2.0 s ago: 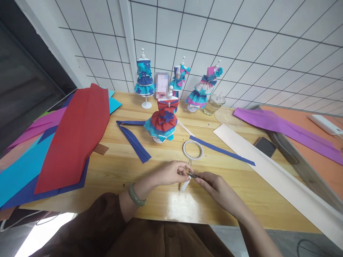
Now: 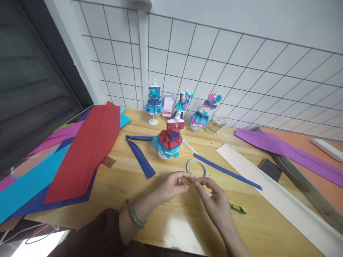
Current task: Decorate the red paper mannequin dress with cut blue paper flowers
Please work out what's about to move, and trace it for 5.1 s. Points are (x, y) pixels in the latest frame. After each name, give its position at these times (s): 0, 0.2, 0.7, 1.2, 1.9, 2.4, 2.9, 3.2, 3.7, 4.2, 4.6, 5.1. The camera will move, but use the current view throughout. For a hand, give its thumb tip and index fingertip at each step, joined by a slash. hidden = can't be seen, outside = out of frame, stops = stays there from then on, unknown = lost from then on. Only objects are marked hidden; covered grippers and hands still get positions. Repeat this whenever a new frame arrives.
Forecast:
small piece of double-sided tape: (195, 179) (194, 180) (197, 182) (195, 181) (196, 181) (196, 184) (192, 184) (190, 184) (191, 176) (180, 159) (179, 159) (177, 155)
left hand: (191, 189)/(195, 181) (191, 189)/(196, 182) (193, 190)/(197, 183) (192, 190)/(197, 182) (190, 182)/(192, 176) (195, 184)/(197, 185) (191, 181)/(194, 188) (187, 177)/(193, 183) (175, 157)/(175, 154) (169, 155)/(171, 153) (169, 153)/(170, 151) (170, 150)/(167, 153)
right hand: (197, 182)/(195, 185) (197, 182)/(196, 187) (198, 185)/(195, 187) (198, 185)/(193, 183) (201, 187)/(199, 189) (198, 190)/(193, 191) (195, 189)/(188, 188) (193, 191)/(189, 189) (194, 181)/(189, 178) (184, 163)/(181, 161) (184, 163)/(181, 161) (181, 159)/(178, 157)

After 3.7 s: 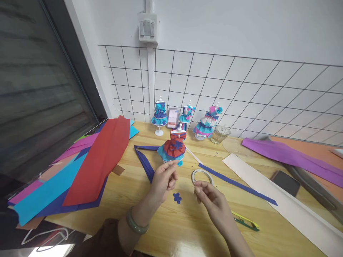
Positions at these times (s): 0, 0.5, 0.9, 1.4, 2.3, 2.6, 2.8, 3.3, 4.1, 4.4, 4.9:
small piece of double-sided tape: (194, 183) (183, 167) (182, 166) (180, 163) (178, 156) (176, 154) (176, 155) (175, 155) hidden hidden hidden
left hand: (178, 164)/(179, 162) (173, 163)/(175, 161) (173, 160)/(174, 159) (174, 157)/(171, 161) (176, 156)/(174, 160) (175, 156)/(174, 160) (174, 156)/(173, 160) (175, 156)/(173, 160) (176, 156)/(176, 161) (177, 156)/(176, 162) (175, 156)/(173, 161)
right hand: (197, 188)/(193, 186) (187, 170)/(185, 169) (187, 170)/(185, 168) (184, 166)/(182, 165) (179, 157)/(178, 157) (177, 155)/(176, 157) (176, 155)/(176, 158) (175, 153)/(176, 158) (178, 155)/(179, 162) (177, 155)/(179, 162) (183, 154)/(185, 163)

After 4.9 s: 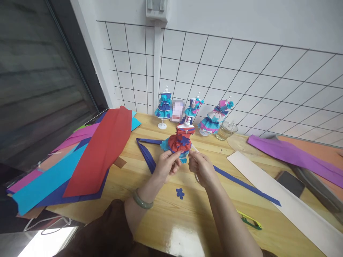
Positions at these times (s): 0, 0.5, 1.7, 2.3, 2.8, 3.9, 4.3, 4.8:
blue paper flower: (181, 193) (180, 194) (187, 171) (185, 162) (185, 161) (186, 157) (183, 154) (182, 152)
left hand: (182, 152)/(179, 157) (180, 153)/(177, 159) (178, 152)/(178, 161) (185, 159)/(182, 158) (184, 157)/(182, 158) (179, 153)/(179, 158) stops
right hand: (190, 151)/(191, 160) (186, 194)/(189, 199) (193, 175)/(191, 178) (190, 165)/(188, 168) (186, 161)/(185, 162) (190, 157)/(190, 159) (186, 154)/(185, 154) (186, 152)/(186, 151)

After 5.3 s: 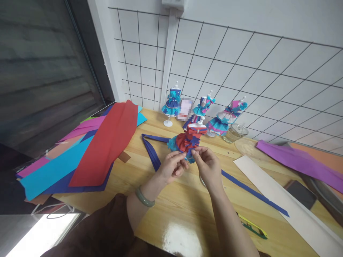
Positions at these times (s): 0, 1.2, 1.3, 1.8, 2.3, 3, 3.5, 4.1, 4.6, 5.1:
red paper dress mannequin: (188, 142) (188, 142) (188, 142) (187, 142) (196, 140) (214, 143) (210, 142) (188, 130) stops
blue paper flower: (190, 152) (190, 151) (190, 151) hidden hidden (217, 143) (213, 142) (194, 127) stops
left hand: (186, 152)/(185, 159) (186, 153)/(183, 159) (186, 153)/(182, 159) (185, 152)/(180, 158) (177, 145)/(181, 146) (188, 158)/(188, 159) (195, 166)/(192, 173) (184, 154)/(186, 158) stops
right hand: (194, 152)/(195, 150) (203, 163)/(200, 149) (210, 156)/(207, 145) (203, 118)/(197, 118) (215, 113)/(212, 117) (239, 112)/(243, 119) (235, 112)/(231, 115) (189, 155)/(186, 162) (185, 153)/(184, 161) (189, 152)/(188, 156)

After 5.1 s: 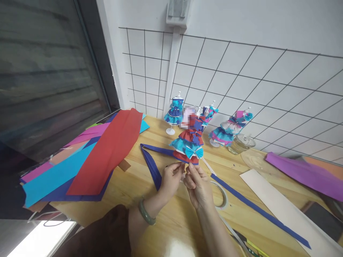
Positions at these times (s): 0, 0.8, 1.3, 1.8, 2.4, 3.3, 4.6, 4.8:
red paper dress mannequin: (190, 141) (186, 137) (189, 139) (186, 138) (189, 140) (195, 144) (198, 144) (199, 144)
blue paper flower: (196, 139) (180, 132) (182, 134) (185, 134) (193, 138) (205, 145) hidden hidden
right hand: (190, 165)/(189, 168) (199, 164)/(191, 162) (199, 167)/(204, 175) (200, 165)/(195, 165) (200, 167)/(198, 172) (195, 167)/(194, 175) (193, 168)/(192, 177) (192, 168)/(191, 177)

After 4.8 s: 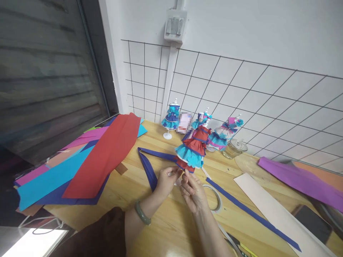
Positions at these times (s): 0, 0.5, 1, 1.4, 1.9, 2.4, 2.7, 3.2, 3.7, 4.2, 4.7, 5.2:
red paper dress mannequin: (194, 148) (190, 147) (193, 150) (188, 148) (191, 151) (191, 151) (192, 152) (191, 152) (191, 152) (192, 151) (191, 151) (187, 150)
blue paper flower: hidden hidden hidden hidden hidden (201, 153) (200, 154) (201, 154) (200, 154) (201, 155) (199, 154) (189, 150)
right hand: (186, 171)/(186, 179) (191, 172)/(184, 169) (198, 170)/(200, 181) (201, 170)/(196, 171) (205, 168)/(205, 179) (204, 170)/(203, 180) (200, 171)/(200, 180) (200, 169)/(200, 177) (201, 170)/(199, 174) (200, 171)/(199, 173) (200, 170)/(197, 175) (197, 169)/(186, 175)

